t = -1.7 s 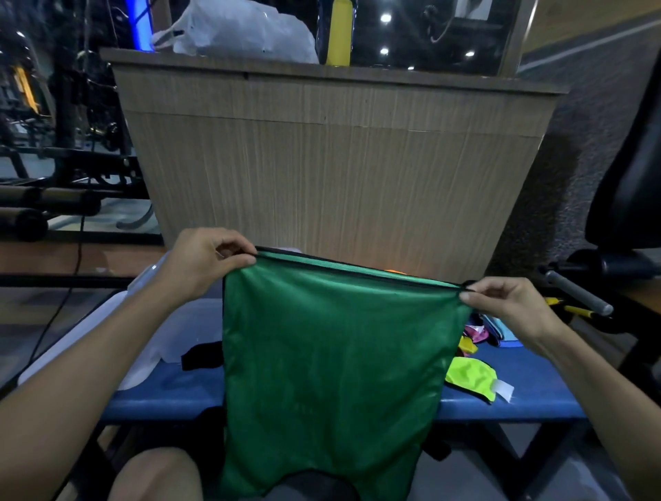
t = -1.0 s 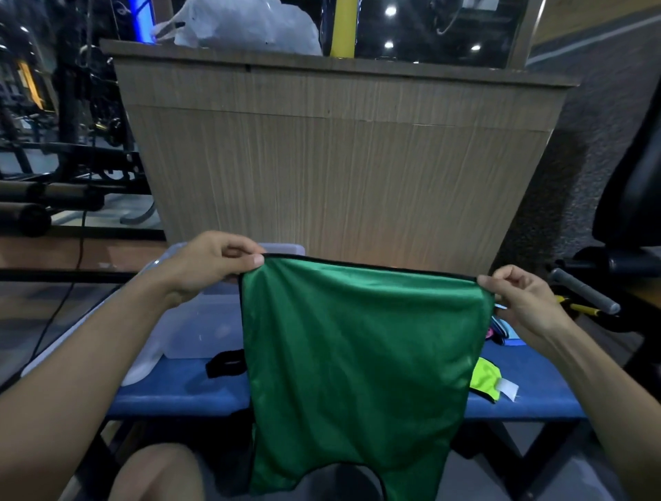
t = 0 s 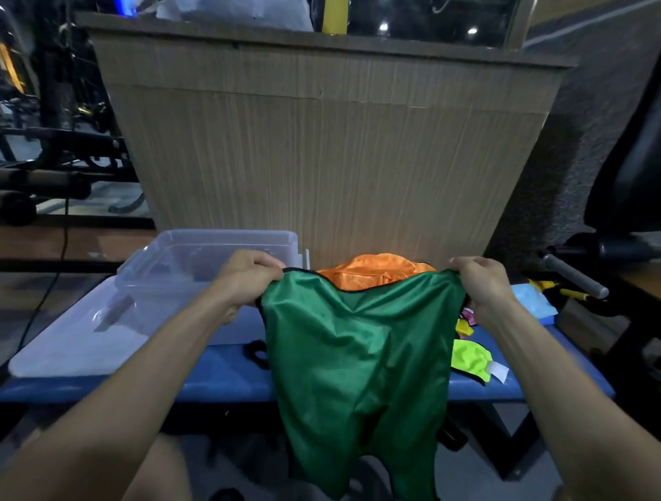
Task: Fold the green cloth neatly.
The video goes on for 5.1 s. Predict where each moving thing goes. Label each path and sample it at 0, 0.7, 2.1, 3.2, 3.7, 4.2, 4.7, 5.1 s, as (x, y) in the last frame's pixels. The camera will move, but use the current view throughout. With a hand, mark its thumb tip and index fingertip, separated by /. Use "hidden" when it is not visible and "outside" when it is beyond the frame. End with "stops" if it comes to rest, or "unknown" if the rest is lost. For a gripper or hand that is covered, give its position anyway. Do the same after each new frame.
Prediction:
green sports bib with black trim: (362, 367) (324, 401) (395, 359) (375, 367) (367, 366) (355, 363) (385, 364) (414, 372)
left hand: (282, 276)/(290, 273) (334, 285)/(344, 283) (378, 291)/(371, 284) (363, 322)/(361, 316) (323, 295)/(324, 295) (330, 265)/(325, 269) (333, 231)/(346, 236) (340, 262)/(334, 269)
right hand: (448, 265)/(446, 264) (331, 305)/(336, 285) (404, 243)/(378, 231) (398, 255)/(390, 242) (414, 267)/(413, 255) (414, 267)/(417, 254) (441, 246)/(447, 231) (443, 250)/(444, 236)

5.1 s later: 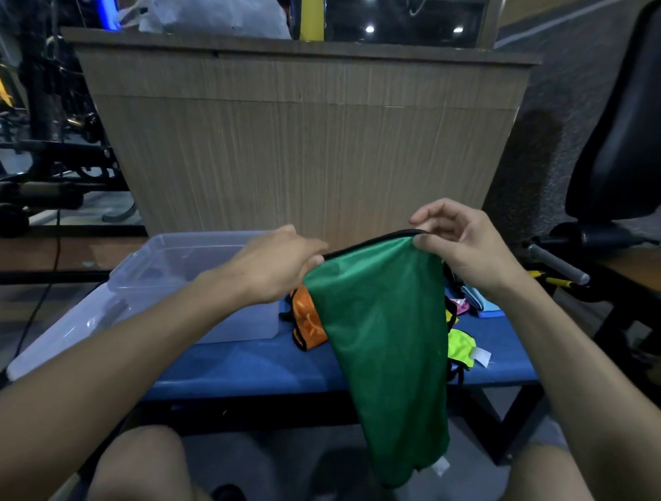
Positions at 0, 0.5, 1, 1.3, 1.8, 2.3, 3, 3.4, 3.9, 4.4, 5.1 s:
green sports bib with black trim: (390, 353) (367, 325) (513, 330) (496, 262) (413, 299) (407, 314) (410, 329) (393, 303) stops
left hand: (319, 254)/(314, 262) (380, 205)/(378, 221) (473, 252)/(491, 241) (345, 244)/(354, 228) (302, 301)/(302, 302) (389, 314)/(387, 302) (433, 270)/(439, 266) (516, 303)/(507, 299) (501, 265)/(517, 252) (517, 294)/(522, 293) (529, 289)/(523, 304)
right hand: (414, 239)/(413, 226) (445, 261)/(438, 244) (560, 222)/(551, 216) (383, 204)/(378, 206) (321, 260)/(318, 253) (501, 294)/(503, 289) (528, 318)/(549, 328) (517, 311)/(520, 309) (540, 326)/(539, 331) (527, 324)/(525, 314) (543, 313)/(523, 300)

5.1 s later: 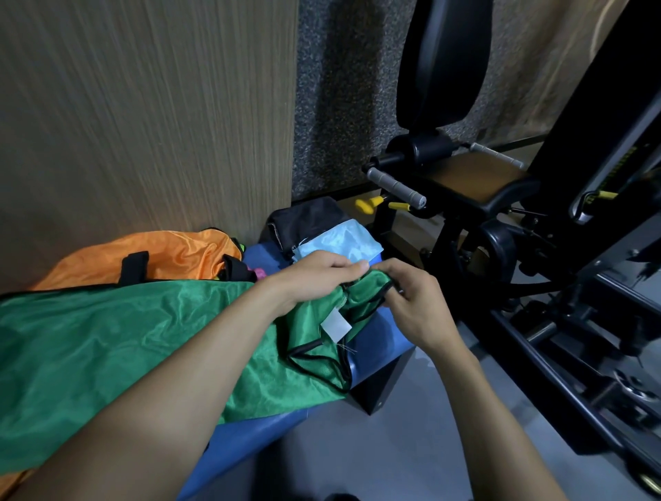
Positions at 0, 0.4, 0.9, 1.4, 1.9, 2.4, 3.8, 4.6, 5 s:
green sports bib with black trim: (165, 341) (158, 340) (152, 343) (151, 342) (151, 339) (141, 337) (235, 356) (159, 338) (181, 347)
left hand: (369, 258)/(365, 276) (381, 242)/(365, 257) (349, 266)/(357, 251) (340, 277)/(345, 270) (368, 264)/(362, 268) (356, 232)/(334, 254) (377, 251)/(394, 219) (396, 238)/(394, 237) (354, 267)/(358, 255)
right hand: (389, 288)/(364, 277) (391, 308)/(376, 292) (383, 272)/(399, 295) (379, 261)/(377, 286) (382, 252)/(370, 263) (370, 253)/(389, 300) (380, 247)/(379, 277) (392, 260)/(379, 275) (409, 275)/(414, 295)

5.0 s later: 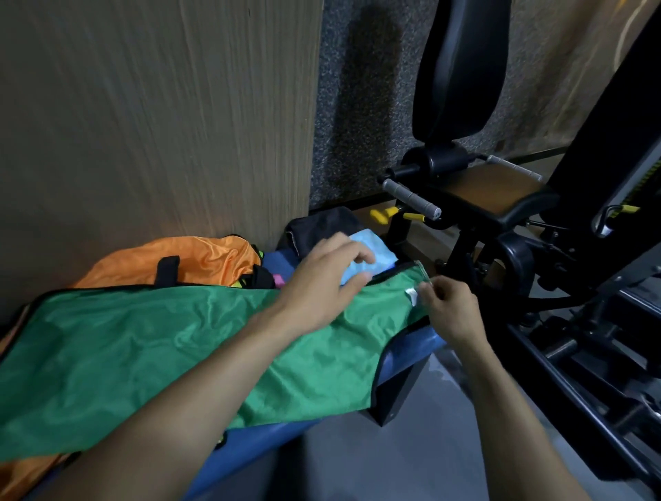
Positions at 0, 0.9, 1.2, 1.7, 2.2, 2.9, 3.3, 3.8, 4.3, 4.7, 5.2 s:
green sports bib with black trim: (201, 346) (206, 373) (100, 393) (134, 362) (125, 381) (146, 368) (149, 372) (144, 372) (145, 373) (143, 375) (138, 369)
left hand: (368, 275)/(372, 263) (188, 346)/(196, 310) (38, 298)/(47, 298) (3, 306)/(56, 308) (42, 313)/(39, 321) (16, 302)/(27, 321) (15, 306)/(32, 319) (13, 307)/(27, 307) (85, 304)/(86, 298) (105, 291)/(107, 272) (166, 347)/(159, 292)
right hand: (421, 284)/(426, 304) (319, 257)/(346, 286) (89, 263)/(106, 255) (9, 338)/(20, 339) (117, 322)/(103, 307) (186, 313)/(197, 293) (199, 325)/(201, 310) (189, 303)/(196, 297) (185, 292)/(193, 299) (192, 289)/(203, 289) (210, 309)/(237, 330)

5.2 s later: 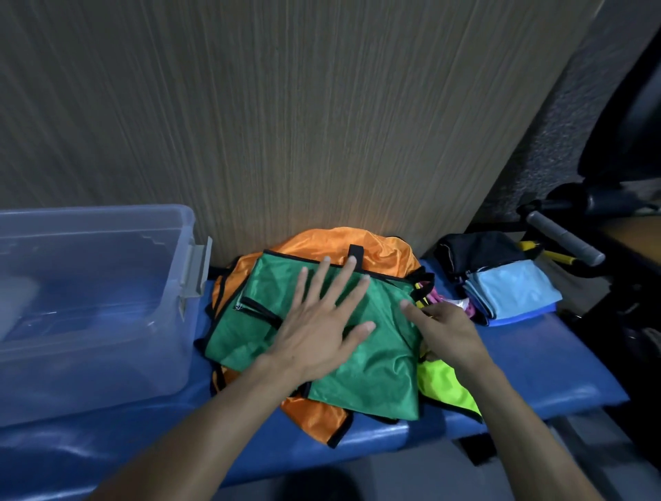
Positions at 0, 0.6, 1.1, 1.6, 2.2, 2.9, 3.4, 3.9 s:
green sports bib with black trim: (336, 333) (328, 333) (330, 330) (326, 331) (330, 334) (292, 324) (283, 323) (285, 310)
left hand: (370, 322)/(364, 274) (355, 336)/(354, 284) (353, 335)/(352, 283) (359, 316)/(343, 265) (369, 329)/(358, 281) (244, 254)/(254, 262) (245, 297)/(248, 253) (229, 300)/(250, 254)
right hand: (400, 299)/(411, 324) (403, 295)/(404, 295) (418, 279)/(423, 283) (395, 299)/(402, 321) (400, 305)/(395, 306) (248, 280)/(267, 264) (284, 264)/(288, 247) (255, 405)/(288, 368)

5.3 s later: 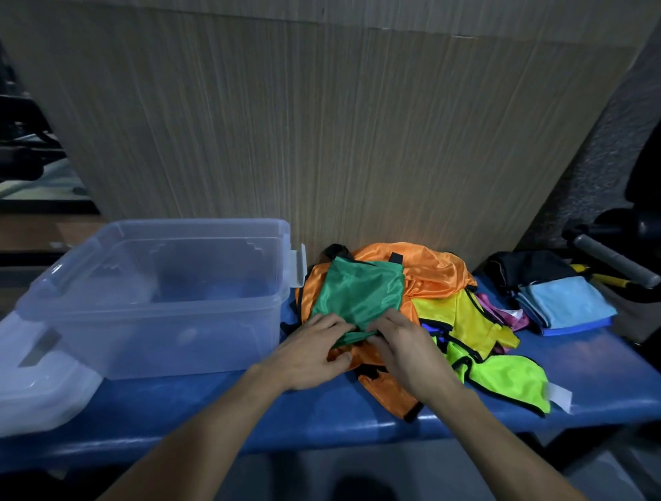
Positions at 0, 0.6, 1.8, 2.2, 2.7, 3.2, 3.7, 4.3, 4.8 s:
green sports bib with black trim: (359, 297) (408, 308) (386, 322) (385, 322) (383, 321) (383, 324) (383, 319) (383, 325) (384, 328)
left hand: (352, 352)/(355, 324) (365, 284)/(384, 261) (391, 340)/(400, 332) (392, 350)/(400, 335) (385, 348)/(396, 332) (402, 381)/(388, 355) (395, 372)/(389, 359) (375, 375)/(373, 364) (372, 377)/(362, 366)
right hand: (371, 334)/(367, 328) (472, 267)/(467, 269) (419, 394)/(430, 379) (406, 380)/(421, 366) (420, 375)/(428, 364) (412, 362)/(421, 361) (400, 370)/(402, 361) (422, 380)/(423, 375) (422, 390)/(432, 391)

